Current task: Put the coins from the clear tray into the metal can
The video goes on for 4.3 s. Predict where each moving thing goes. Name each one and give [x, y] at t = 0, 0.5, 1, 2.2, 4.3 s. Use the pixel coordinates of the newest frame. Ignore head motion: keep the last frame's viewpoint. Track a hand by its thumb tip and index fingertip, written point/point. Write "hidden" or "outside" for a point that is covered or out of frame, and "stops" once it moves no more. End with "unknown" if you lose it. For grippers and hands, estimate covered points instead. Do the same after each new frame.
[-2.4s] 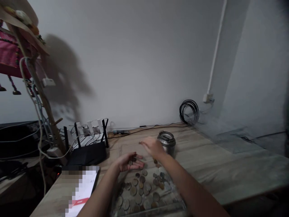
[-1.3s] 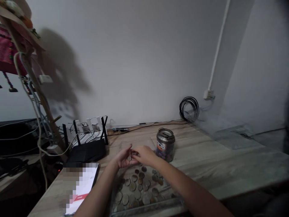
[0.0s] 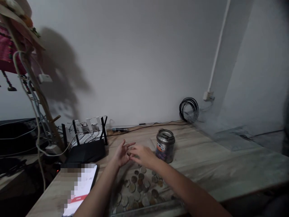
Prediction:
left hand: [127, 140]/[136, 143] [128, 141]/[137, 144] [128, 142]/[135, 144] [131, 158]/[135, 157] [123, 173]/[127, 166]
right hand: [133, 155]/[130, 153] [161, 129]/[161, 130] [162, 133]/[162, 132] [140, 189]/[136, 186] [154, 190]/[152, 185]

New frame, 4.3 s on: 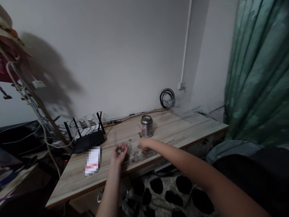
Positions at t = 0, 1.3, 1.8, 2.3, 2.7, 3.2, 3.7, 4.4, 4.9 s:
handful of coins: [120, 151] [120, 152] [119, 152] [121, 146] [125, 136] stops
single coin: hidden hidden hidden hidden hidden [129, 131] [144, 116] hidden hidden
left hand: [120, 146]/[122, 142] [119, 147]/[119, 144] [119, 147]/[119, 144] [123, 140]/[125, 139] [127, 128]/[129, 134] [128, 132]/[128, 133] [127, 133]/[128, 134] [128, 134]/[129, 135] [128, 130]/[129, 135]
right hand: [140, 151]/[139, 149] [137, 159]/[135, 160] [134, 160]/[131, 161] [133, 146]/[133, 143] [125, 134]/[125, 132] [128, 131]/[128, 131] [144, 115]/[144, 116] [133, 122]/[131, 122] [130, 125]/[129, 126]

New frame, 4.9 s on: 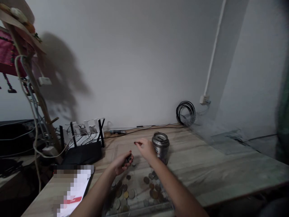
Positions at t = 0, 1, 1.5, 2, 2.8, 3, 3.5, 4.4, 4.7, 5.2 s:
single coin: hidden [130, 151] [156, 134] [157, 134] hidden hidden hidden hidden hidden hidden
silver coin: hidden hidden hidden hidden hidden hidden [131, 153] [144, 138] [158, 135] [158, 135]
left hand: [132, 151]/[132, 158] [131, 149]/[134, 158] [132, 159]/[133, 156] [135, 157]/[134, 157] [134, 155]/[134, 151] [131, 156]/[132, 153] [134, 153]/[131, 155] [132, 155]/[134, 155] [132, 157]/[132, 153] [134, 153]/[132, 157]
right hand: [137, 143]/[135, 144] [130, 153]/[128, 154] [158, 133]/[156, 132] [159, 134]/[157, 134] [134, 152]/[134, 156] [149, 135]/[148, 134] [160, 132]/[160, 129] [145, 140]/[142, 139] [160, 136]/[159, 135] [160, 136]/[159, 135]

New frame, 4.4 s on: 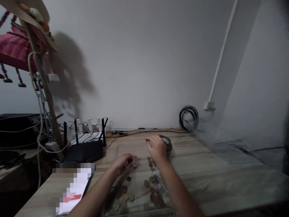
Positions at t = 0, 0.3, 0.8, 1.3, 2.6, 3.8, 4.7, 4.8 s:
silver coin: [147, 140] [161, 138] [161, 138] hidden hidden hidden hidden hidden
left hand: [134, 157]/[136, 156] [134, 158]/[134, 155] [136, 155]/[134, 158] [134, 153]/[135, 149] [137, 157]/[137, 151] [133, 158]/[134, 155] [132, 160]/[133, 153] [132, 160]/[133, 153]
right hand: [148, 142]/[145, 141] [164, 139]/[162, 138] [163, 139]/[162, 138] [133, 155]/[130, 156] [134, 154]/[131, 159] [138, 149]/[136, 148] [165, 138]/[164, 138] [165, 139]/[164, 138]

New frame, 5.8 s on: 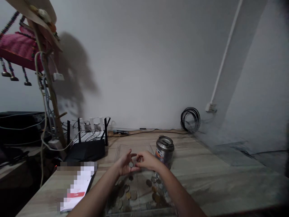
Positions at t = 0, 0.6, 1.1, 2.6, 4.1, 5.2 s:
left hand: [133, 149]/[139, 154] [129, 147]/[135, 151] [127, 143]/[138, 145] [131, 150]/[134, 151] [137, 156]/[140, 161] [136, 155]/[137, 158]
right hand: [136, 166]/[135, 163] [167, 138]/[166, 137] [134, 162]/[130, 160] [139, 178]/[142, 166] [157, 192]/[156, 188] [163, 208]/[160, 208]

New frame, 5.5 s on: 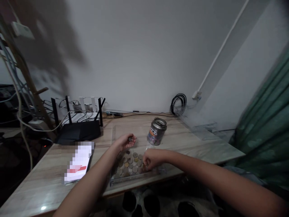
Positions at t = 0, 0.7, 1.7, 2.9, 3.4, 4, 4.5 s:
handful of mixed coins: [130, 140] [121, 136] [124, 136] [122, 138] [124, 138] stops
left hand: [133, 135]/[135, 138] [122, 130]/[124, 131] [125, 131]/[126, 131] [124, 131]/[123, 132] [127, 132]/[129, 133] stops
right hand: [150, 167]/[147, 167] [116, 176]/[116, 154] [122, 177]/[118, 175] [141, 172]/[136, 168] [135, 153]/[133, 152] [153, 168]/[147, 160] [137, 154]/[135, 145]

